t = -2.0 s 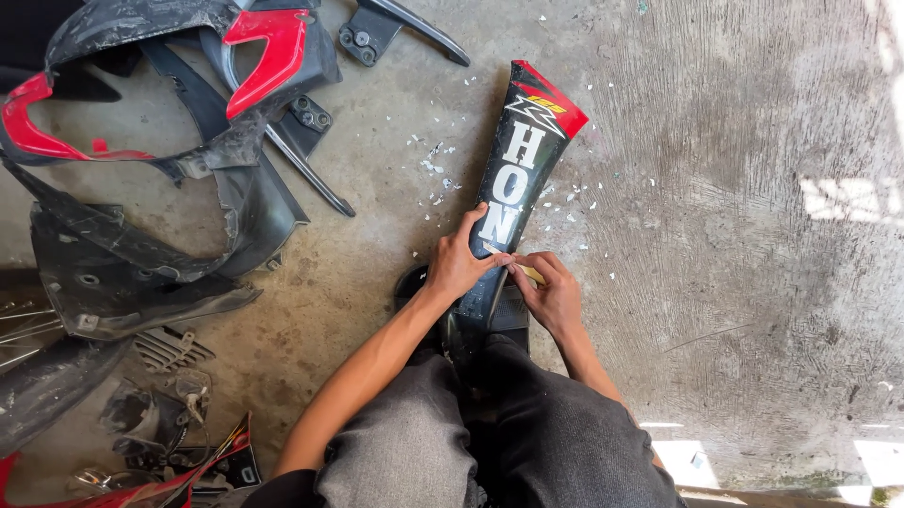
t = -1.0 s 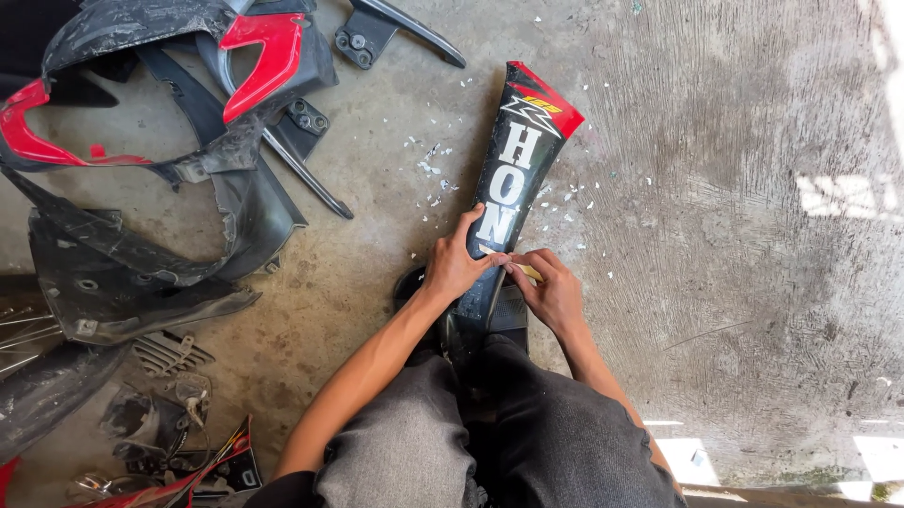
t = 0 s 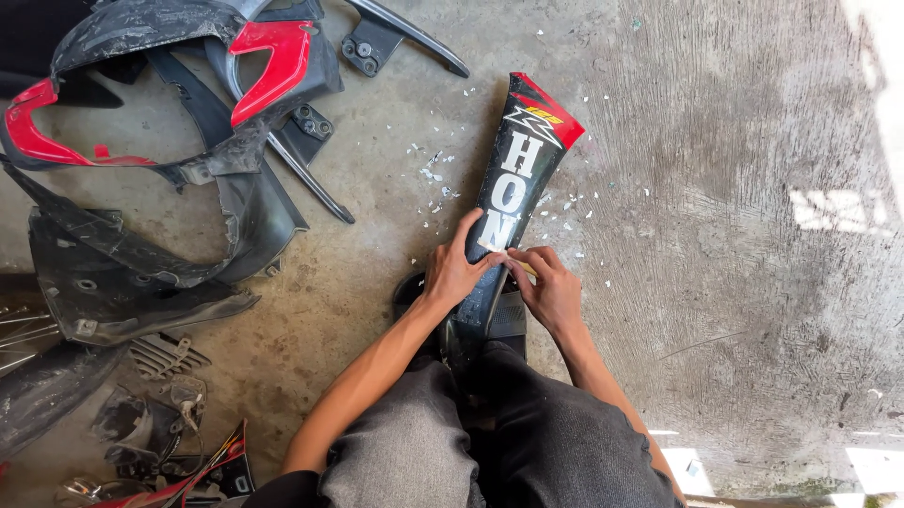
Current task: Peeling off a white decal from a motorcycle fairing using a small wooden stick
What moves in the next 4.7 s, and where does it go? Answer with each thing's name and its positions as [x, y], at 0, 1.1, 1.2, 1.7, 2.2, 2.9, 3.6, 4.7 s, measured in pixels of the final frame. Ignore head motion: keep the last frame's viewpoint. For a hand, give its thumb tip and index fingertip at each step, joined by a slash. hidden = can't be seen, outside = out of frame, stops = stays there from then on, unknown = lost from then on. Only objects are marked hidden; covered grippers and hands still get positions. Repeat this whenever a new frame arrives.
small pale yellow stick-like utility knife: [525, 265] [532, 253] [529, 249] [523, 256] [543, 273] [542, 273] [540, 278] [530, 279]
left hand: [505, 254]/[480, 210] [462, 298]/[467, 247] [463, 297]/[469, 248] [470, 289]/[470, 251] [485, 287]/[474, 256] [479, 345]/[501, 319] [488, 303]/[502, 276] [473, 318]/[456, 266]
right hand: [510, 263]/[509, 256] [476, 273]/[534, 251] [473, 268]/[531, 248] [471, 278]/[521, 245] [525, 264]/[537, 259] [536, 267]/[535, 235] [539, 271]/[533, 251] [494, 289]/[519, 257]

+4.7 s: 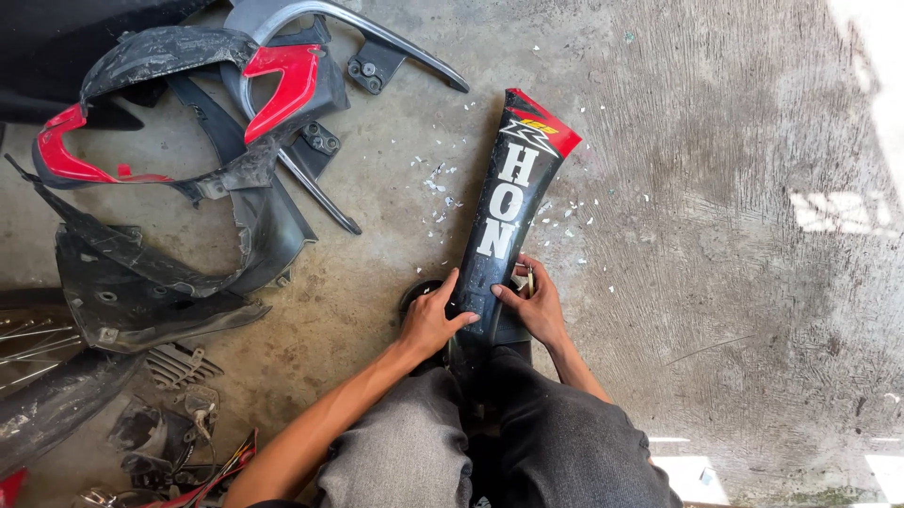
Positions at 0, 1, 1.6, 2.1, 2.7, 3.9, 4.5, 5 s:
black and red fairing panel with white HON lettering: [503, 220] [497, 234] stops
small pale yellow stick-like utility knife: [528, 281] [539, 236] [566, 272] [554, 282] [553, 273] [539, 286] [523, 288] [507, 288]
left hand: [473, 319]/[456, 269] [480, 334]/[459, 285] [494, 217]/[501, 177] [497, 181]/[483, 144] [460, 210]/[445, 173] [460, 271]/[456, 230] [483, 258]/[474, 230] [473, 234]/[471, 237]
right hand: [493, 291]/[517, 259] [488, 254]/[537, 210] [549, 260]/[550, 253] [555, 270]/[554, 260] [555, 272]/[548, 263] [549, 275]/[533, 270] [530, 280]/[517, 279] [514, 287]/[502, 283]

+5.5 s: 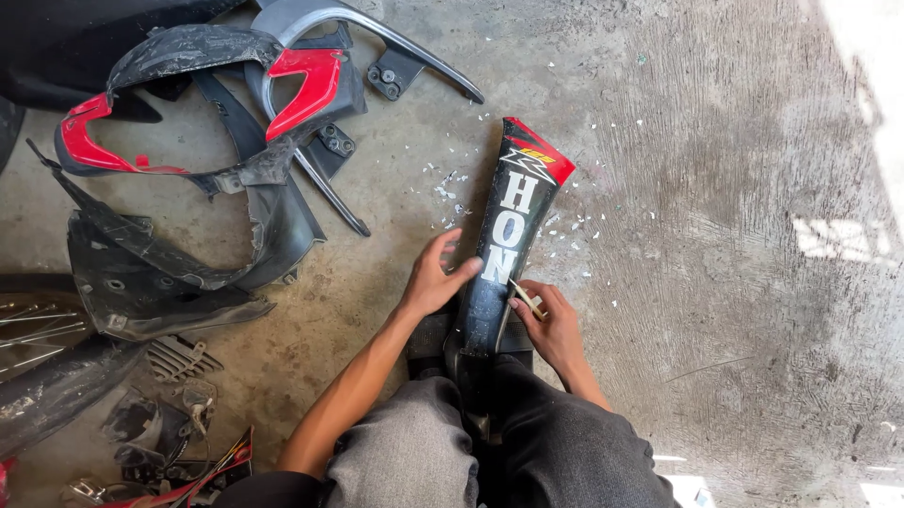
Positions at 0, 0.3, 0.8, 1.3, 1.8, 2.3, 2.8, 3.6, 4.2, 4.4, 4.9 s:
left hand: [480, 265]/[459, 230] [497, 295]/[474, 228] [496, 293]/[477, 232] [496, 295]/[480, 229] [499, 290]/[480, 243] [502, 287]/[480, 246] [499, 284]/[476, 249] stops
right hand: [511, 301]/[518, 283] [504, 302]/[501, 292] [506, 297]/[503, 290] [517, 291]/[517, 290] [504, 299]/[500, 292] stops

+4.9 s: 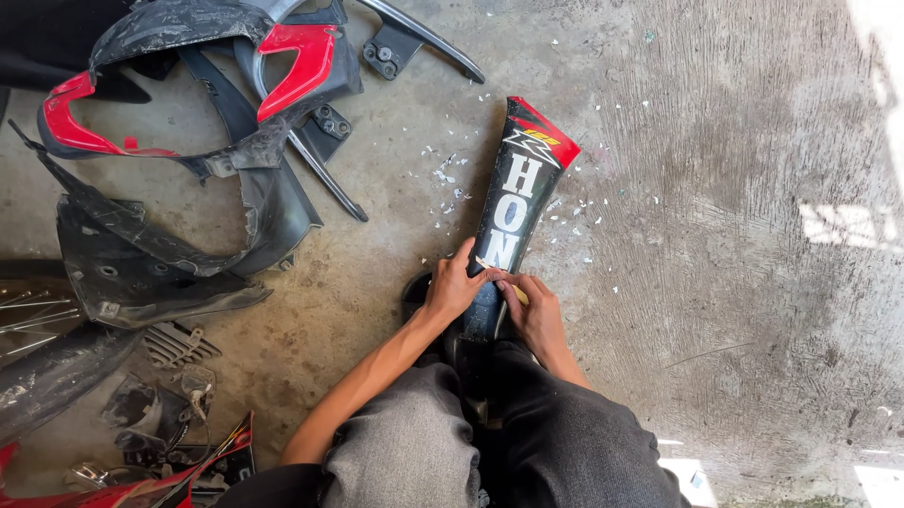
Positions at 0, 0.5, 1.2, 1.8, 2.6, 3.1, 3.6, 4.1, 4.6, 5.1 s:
small pale yellow stick-like utility knife: [516, 289] [529, 282] [531, 277] [495, 276] [470, 286] stops
left hand: [502, 273]/[476, 241] [487, 276]/[488, 254] [481, 267]/[474, 266] [481, 274]/[478, 263] [461, 268]/[461, 273] stops
right hand: [498, 286]/[500, 286] [534, 283]/[530, 275] [536, 280]/[531, 273] [489, 285]/[509, 266] [494, 268]/[493, 269] [491, 276]/[494, 266] [489, 267]/[492, 266] stops

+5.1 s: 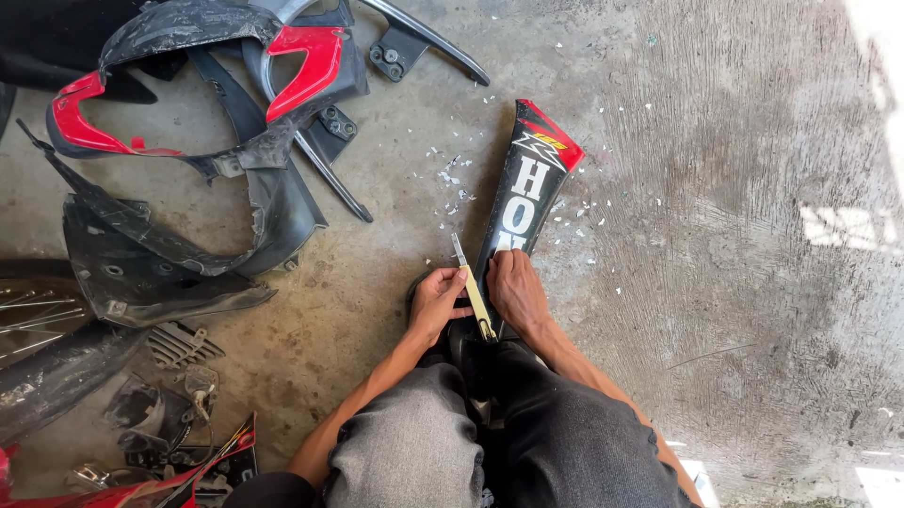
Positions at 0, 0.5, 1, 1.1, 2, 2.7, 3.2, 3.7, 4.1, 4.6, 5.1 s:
small pale yellow stick-like utility knife: [473, 288] [471, 289] [472, 290] [473, 291] [471, 294] [469, 294] [470, 295] [468, 295] [491, 288] [518, 291] [520, 286]
left hand: [464, 269]/[466, 275] [465, 271]/[465, 275] [466, 270]/[466, 275] [466, 270]/[466, 275] [469, 277]/[470, 282] [465, 277]/[466, 282] [468, 277]/[469, 283] [465, 278]/[465, 280] [486, 281]/[480, 275] [499, 283]/[478, 232] [508, 275]/[484, 222]
right hand: [491, 264]/[501, 268] [505, 265]/[509, 264] [492, 264]/[498, 267] [493, 264]/[498, 268] [500, 265]/[502, 268] [493, 260]/[499, 266] [504, 262]/[504, 268] [554, 257]/[560, 265] [484, 315]/[495, 284] [517, 302]/[516, 284] [520, 294]/[517, 278]

